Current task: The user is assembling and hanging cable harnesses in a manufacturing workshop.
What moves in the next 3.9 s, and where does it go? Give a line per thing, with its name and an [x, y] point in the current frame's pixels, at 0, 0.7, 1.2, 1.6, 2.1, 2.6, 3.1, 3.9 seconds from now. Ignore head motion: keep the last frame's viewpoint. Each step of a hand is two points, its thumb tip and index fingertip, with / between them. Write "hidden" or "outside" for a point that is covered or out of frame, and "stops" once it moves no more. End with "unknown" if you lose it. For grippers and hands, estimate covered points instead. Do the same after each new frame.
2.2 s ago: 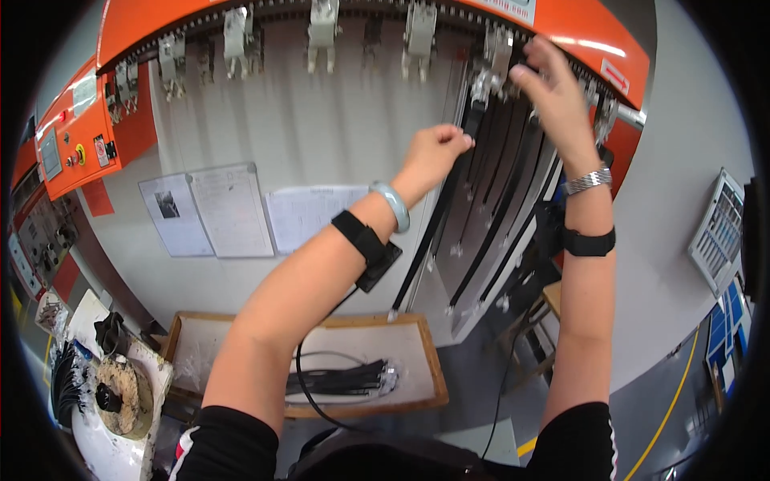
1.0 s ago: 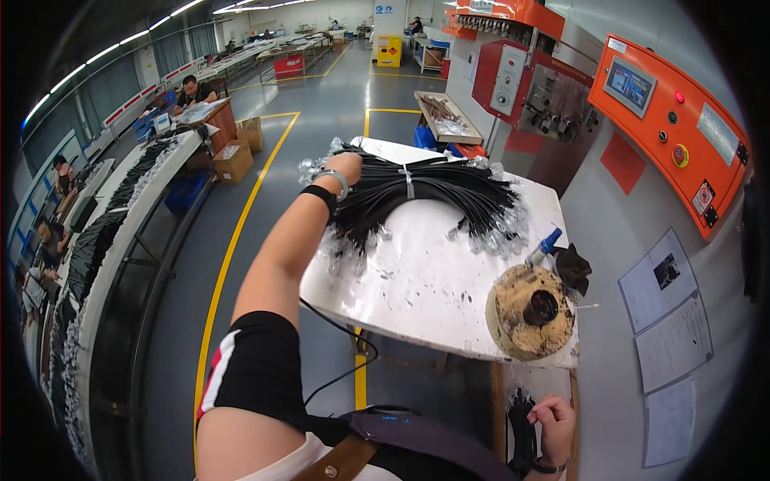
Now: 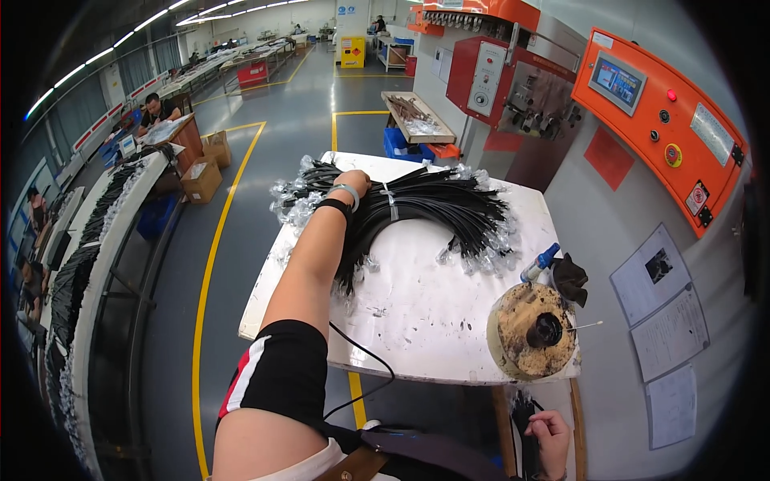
black strap with wrapped metal clasps: [383, 188] [355, 173] [293, 137] [507, 369] [655, 372] [672, 361] [657, 367] [582, 409]
left hand: [371, 188]/[367, 185] [309, 150]/[312, 150] [253, 128]/[262, 115] [448, 360]/[468, 350] [528, 398]/[544, 387] [582, 443]/[583, 428] [579, 424]/[573, 420] [505, 425]/[500, 420]
right hand: [537, 422]/[532, 419] [516, 415]/[513, 411] [483, 409]/[477, 401] [544, 407]/[529, 386] [668, 402]/[670, 386] [664, 388]/[668, 372] [653, 390]/[656, 382] [599, 354]/[600, 336]

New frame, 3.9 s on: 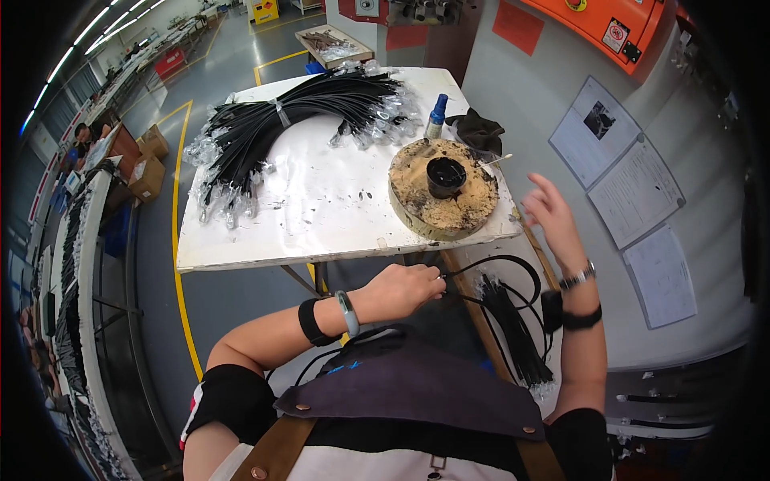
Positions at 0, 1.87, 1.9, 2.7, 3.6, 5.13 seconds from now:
black strap with wrapped metal clasps: [529, 267] [511, 256] [514, 253] hidden [540, 225] [552, 227]
thin paint applicator stick: [496, 160] [488, 155] [492, 154] [521, 223] hidden [531, 182]
right hand: [528, 198]/[528, 180] [522, 138]/[507, 148] [528, 138]/[512, 147] [568, 200]/[552, 211] unknown

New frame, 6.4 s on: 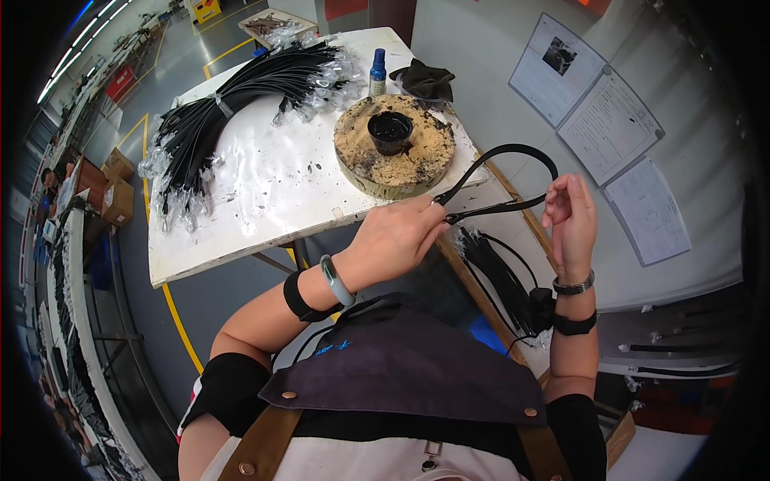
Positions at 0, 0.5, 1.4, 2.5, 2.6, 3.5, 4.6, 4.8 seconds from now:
black strap with wrapped metal clasps: [549, 162] [548, 163] [485, 197] [469, 149] [469, 150] [474, 149] [489, 159] [499, 143]
thin paint applicator stick: [527, 200] [529, 200] [429, 107] [459, 174] [459, 173] hidden [442, 105] [477, 125]
left hand: [442, 227]/[432, 224] [442, 227]/[432, 224] [395, 249]/[390, 269] [398, 227]/[382, 246] [399, 228]/[384, 247] [397, 228]/[382, 250] [388, 231]/[378, 250] [393, 222]/[382, 240]
right hand: [576, 177]/[558, 185] [585, 176]/[567, 185] [459, 79]/[446, 92] [495, 123]/[482, 143] [495, 124]/[481, 145] unknown

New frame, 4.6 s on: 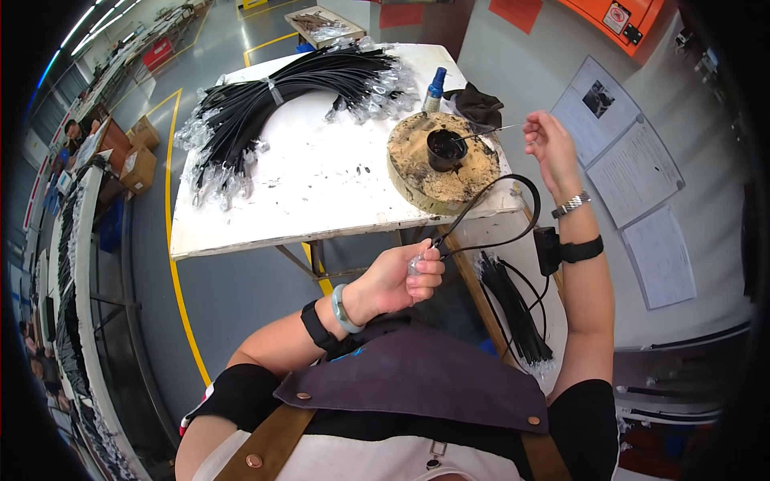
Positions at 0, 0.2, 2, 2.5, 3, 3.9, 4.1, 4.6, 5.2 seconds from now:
black strap with wrapped metal clasps: [533, 189] [545, 175] [554, 173] [553, 172] [551, 169] [543, 260] [523, 267] [630, 365] [675, 353]
thin paint applicator stick: [493, 131] [523, 155] [527, 226] [527, 224] [527, 222] [501, 135] [501, 135] [501, 135] hidden
left hand: [431, 242]/[420, 258] [438, 234]/[427, 249] [448, 233]/[440, 250] [449, 234]/[437, 249] [448, 233]/[438, 248] [430, 272]/[416, 273] [474, 288]/[466, 276] [535, 306]/[533, 302] [684, 321]/[682, 320]
right hand: [538, 113]/[524, 121] [572, 138]/[560, 144] [576, 199]/[558, 210] unknown

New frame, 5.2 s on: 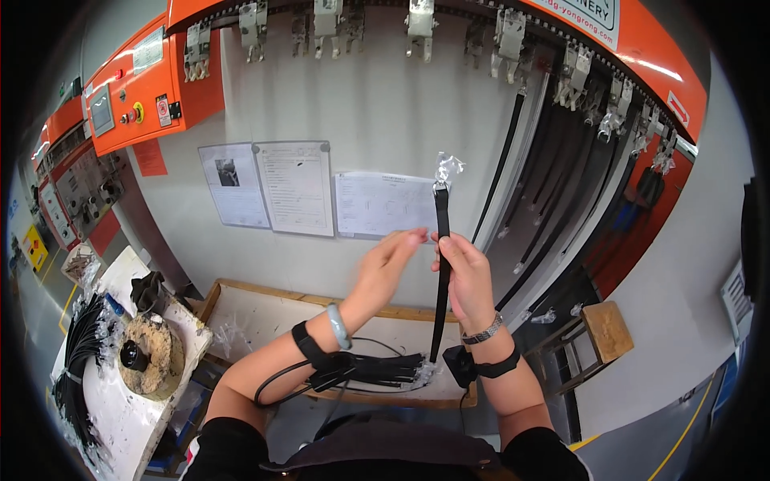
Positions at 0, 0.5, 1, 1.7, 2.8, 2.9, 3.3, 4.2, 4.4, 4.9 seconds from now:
black strap with wrapped metal clasps: [443, 274] [449, 249] [487, 226] [498, 231] [517, 218] [516, 217] [519, 212] hidden hidden hidden
left hand: [413, 244]/[422, 239] [467, 199]/[477, 208] [508, 164]/[517, 177] [527, 182]/[528, 192] [544, 147]/[548, 160] [544, 144]/[547, 157] [544, 144]/[545, 155] [342, 275]/[345, 276] [175, 348]/[181, 338] [68, 400]/[69, 399]
right hand: [444, 241]/[430, 236] [525, 204]/[520, 194] [590, 75]/[596, 70] [557, 128]/[549, 121] [574, 51]/[564, 63] [575, 51]/[564, 63] [570, 86]/[567, 75] [432, 291]/[431, 291] [332, 324]/[331, 326] [185, 383]/[188, 377]

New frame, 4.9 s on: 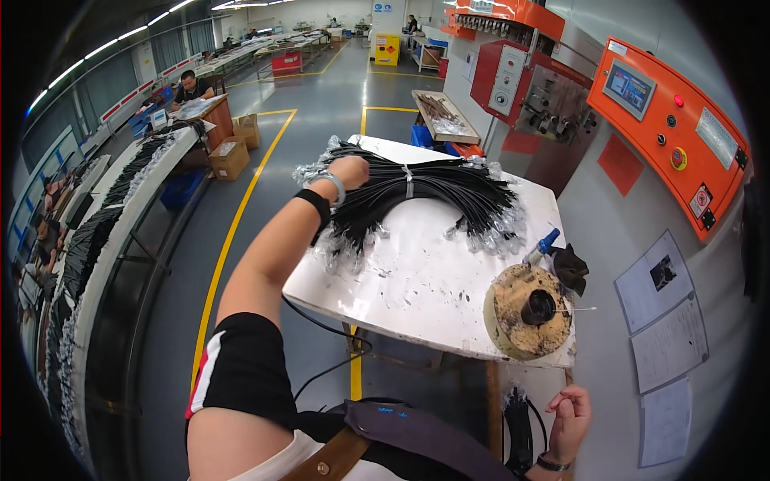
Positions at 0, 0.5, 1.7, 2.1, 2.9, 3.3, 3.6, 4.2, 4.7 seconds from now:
black strap with wrapped metal clasps: hidden [405, 177] [360, 153] [324, 179] [591, 355] [608, 379] [635, 373] [647, 375] [651, 362]
left hand: [364, 177]/[365, 175] [393, 177]/[392, 173] [320, 132]/[314, 131] [299, 180]/[300, 161] [480, 326]/[488, 338] [513, 329]/[519, 347] [516, 398]/[524, 386] [537, 387]/[541, 384] [554, 416]/[558, 416]
right hand: [567, 400]/[566, 393] [553, 392]/[553, 386] [504, 367]/[502, 359] [421, 294]/[433, 255] [616, 413]/[604, 404] [626, 403]/[617, 401] [640, 394]/[626, 394] [653, 412]/[655, 404] [641, 397]/[641, 385]

